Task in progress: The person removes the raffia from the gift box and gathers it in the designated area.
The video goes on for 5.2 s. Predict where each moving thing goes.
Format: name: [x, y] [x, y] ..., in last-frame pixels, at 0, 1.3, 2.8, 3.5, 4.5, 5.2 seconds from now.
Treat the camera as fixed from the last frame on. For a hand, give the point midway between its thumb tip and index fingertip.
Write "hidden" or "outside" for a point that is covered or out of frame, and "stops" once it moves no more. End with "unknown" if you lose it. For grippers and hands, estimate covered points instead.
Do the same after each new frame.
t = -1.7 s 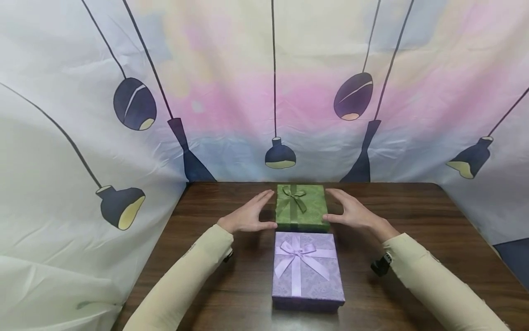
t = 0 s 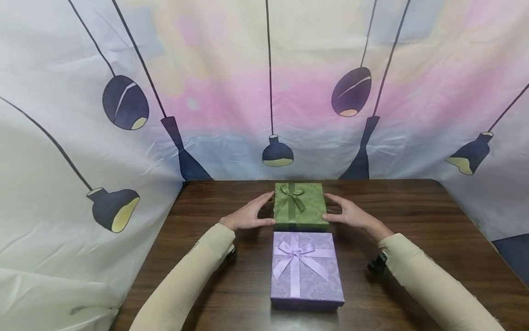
green gift box lid with bow: [300, 204] [301, 206] [300, 201] [300, 197] [300, 189] [299, 186]
left hand: [269, 206] [270, 208] [268, 204] [268, 201] [268, 196] [268, 193]
right hand: [318, 205] [319, 204] [320, 198] [320, 194] [322, 188] [321, 185]

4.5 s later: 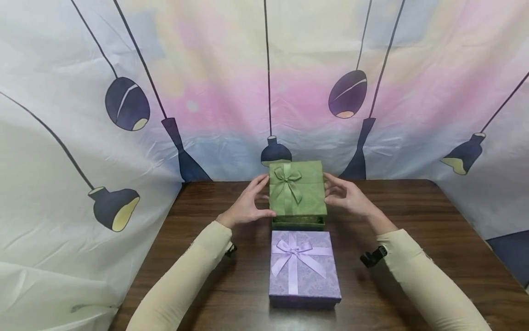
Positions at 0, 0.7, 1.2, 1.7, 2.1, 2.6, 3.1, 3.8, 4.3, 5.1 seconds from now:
green gift box lid with bow: [298, 188] [296, 186] [297, 184] [298, 180] [297, 176] [297, 179] [296, 178] [291, 177] [285, 179] [275, 178]
left hand: [266, 196] [266, 192] [266, 189] [265, 184] [262, 183] [260, 185] [260, 186] [255, 187] [250, 189] [240, 190]
right hand: [319, 187] [318, 184] [320, 182] [322, 176] [323, 175] [322, 180] [321, 181] [314, 185] [308, 185] [297, 184]

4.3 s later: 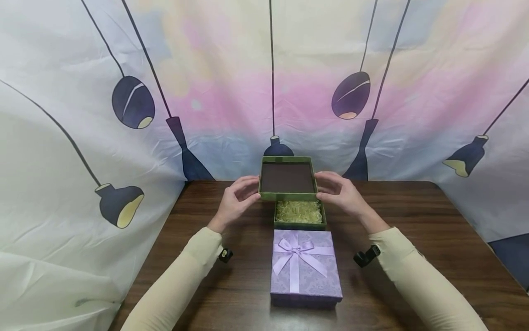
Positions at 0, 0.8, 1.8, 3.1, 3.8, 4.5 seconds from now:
green gift box lid with bow: [288, 178] [278, 178] [267, 178] [256, 184] [252, 189] [246, 194]
left hand: [253, 189] [244, 189] [231, 189] [220, 194] [219, 198] [212, 202]
right hand: [311, 185] [299, 184] [286, 185] [275, 191] [270, 194] [263, 199]

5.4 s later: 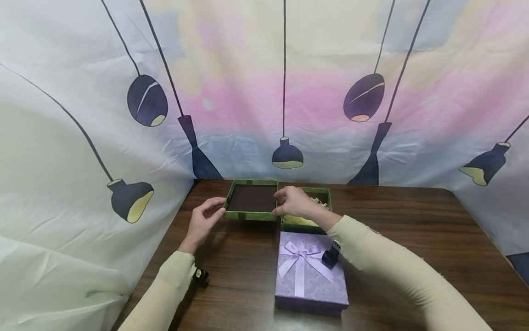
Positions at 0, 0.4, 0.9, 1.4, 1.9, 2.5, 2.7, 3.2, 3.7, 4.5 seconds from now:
green gift box lid with bow: [251, 200] [250, 201] [249, 202] [246, 205] [247, 222] stops
left hand: [217, 205] [216, 206] [215, 209] [213, 212] [209, 214] [218, 211] [222, 211] [240, 209] [257, 207] [274, 203]
right hand: [266, 206] [265, 207] [263, 209] [262, 211] [259, 211] [264, 203] [268, 200] [279, 200] [287, 208] [287, 215]

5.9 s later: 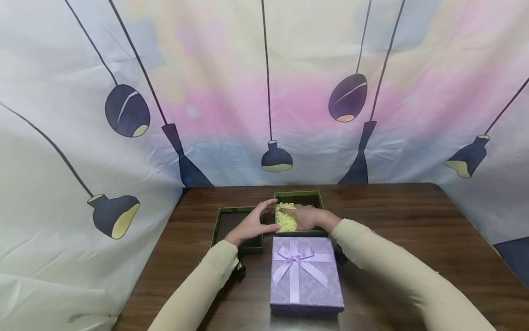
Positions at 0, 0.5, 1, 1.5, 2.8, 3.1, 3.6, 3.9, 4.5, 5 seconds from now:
bunch of pale yellow raffia: [290, 218] [291, 218] [290, 219] [289, 220] [290, 218] [290, 217] [290, 214] [290, 212] [294, 209] [296, 205]
right hand: [277, 221] [280, 221] [284, 222] [284, 222] [286, 211] [286, 209] [287, 207] [288, 204] [293, 199] [297, 195]

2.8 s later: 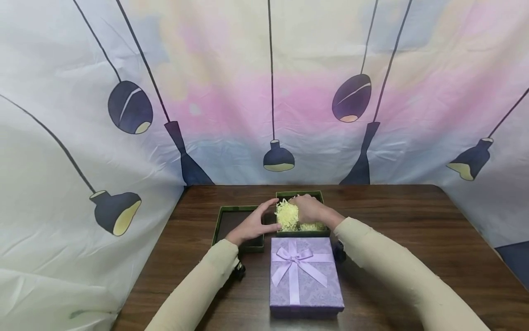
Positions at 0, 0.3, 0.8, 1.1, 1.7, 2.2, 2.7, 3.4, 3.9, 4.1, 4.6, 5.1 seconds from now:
bunch of pale yellow raffia: [293, 217] [294, 216] [294, 213] [294, 211] [298, 207] [301, 203] [309, 199] [322, 199] [338, 200] [344, 204] [350, 209] [356, 215]
right hand: [288, 211] [288, 209] [289, 207] [290, 204] [295, 198] [299, 195] [306, 190] [321, 188] [334, 190] [337, 194] [344, 200] [350, 205]

